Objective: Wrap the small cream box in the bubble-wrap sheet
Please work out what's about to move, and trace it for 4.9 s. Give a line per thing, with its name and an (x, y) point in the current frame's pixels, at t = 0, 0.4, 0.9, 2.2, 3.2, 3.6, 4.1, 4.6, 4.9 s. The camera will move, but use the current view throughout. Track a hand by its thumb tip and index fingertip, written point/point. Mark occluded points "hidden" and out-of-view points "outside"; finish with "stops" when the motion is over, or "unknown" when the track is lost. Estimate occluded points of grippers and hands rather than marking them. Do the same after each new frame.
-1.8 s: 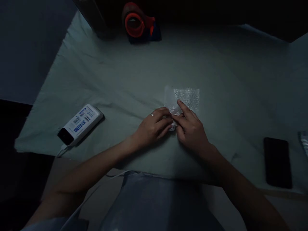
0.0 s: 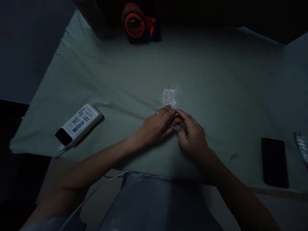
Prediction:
clear bubble-wrap sheet: (172, 105) (172, 107) (171, 106) (170, 106) (170, 115) (172, 117) (170, 117) (170, 129) (165, 127)
small cream box: hidden hidden hidden (171, 118) (173, 120) (173, 118) (171, 118) (170, 128) (165, 127)
left hand: (173, 127)/(178, 112) (166, 118)/(178, 107) (173, 109)/(177, 110) (167, 100)/(169, 102) (164, 106)/(160, 107) (167, 108)/(165, 108) (174, 123)/(171, 110) (173, 134)/(174, 120) (170, 136)/(170, 115)
right hand: (181, 128)/(174, 110) (179, 126)/(168, 115) (174, 130)/(169, 124) (177, 120)/(168, 112) (172, 128)/(169, 119) (173, 126)/(169, 112) (176, 122)/(174, 107) (176, 122)/(172, 125) (169, 143)/(167, 133)

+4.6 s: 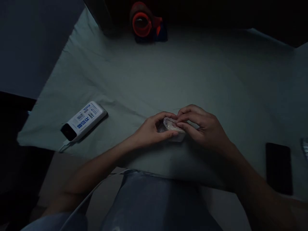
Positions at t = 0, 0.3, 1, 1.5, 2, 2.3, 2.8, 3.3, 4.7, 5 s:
clear bubble-wrap sheet: (173, 129) (168, 127) (167, 125) (169, 122) (170, 121) (172, 115) (173, 123) (175, 121) (170, 123) (171, 123)
small cream box: (173, 128) (168, 127) (167, 128) (170, 125) (167, 128) (169, 127) (170, 124) (170, 124) (170, 126) (192, 117)
left hand: (177, 134)/(178, 120) (173, 136)/(174, 115) (166, 139)/(169, 109) (166, 129)/(172, 109) (169, 141)/(167, 105) (162, 129)/(173, 114) (156, 118)/(156, 114) (165, 117)/(167, 112) (165, 158)/(172, 153) (165, 156)/(173, 146)
right hand: (180, 123)/(176, 125) (172, 143)/(170, 133) (182, 127)/(176, 122) (176, 117)/(173, 119) (189, 96)/(188, 93) (176, 123)/(175, 106) (194, 124)/(193, 113) (189, 118)/(185, 110) (171, 134)/(170, 118) (193, 124)/(194, 110)

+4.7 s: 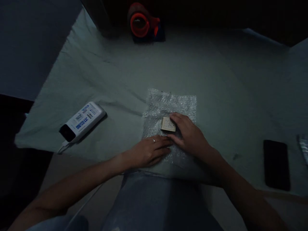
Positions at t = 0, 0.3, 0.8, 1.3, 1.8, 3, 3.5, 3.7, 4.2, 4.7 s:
clear bubble-wrap sheet: (169, 122) (170, 122) (167, 116) (172, 112) (173, 113) (173, 103) (172, 100) (172, 103) stops
small cream box: (169, 124) (191, 116) (208, 120) (172, 117) stops
left hand: (164, 157)/(172, 151) (165, 155)/(172, 145) (165, 148)/(176, 140) (169, 153)/(179, 147) (165, 153)/(180, 146) (164, 110)/(159, 113) (162, 109)/(159, 113) (152, 103)/(149, 104) (157, 109)/(154, 114) (158, 114)/(151, 117)
right hand: (170, 133)/(169, 117) (192, 123)/(193, 109) (207, 127)/(212, 116) (175, 124)/(175, 119) (172, 123)/(172, 118) (185, 115)/(184, 112) (174, 126)/(169, 116) stops

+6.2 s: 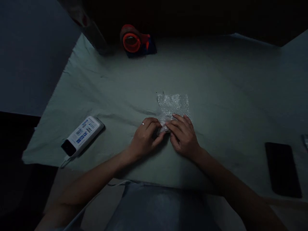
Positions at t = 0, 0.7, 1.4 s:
left hand: (163, 132)/(162, 128) (165, 136)/(172, 133) (166, 135)/(171, 133)
right hand: (173, 133)/(166, 124) (176, 133)/(171, 118) (188, 128)/(192, 121)

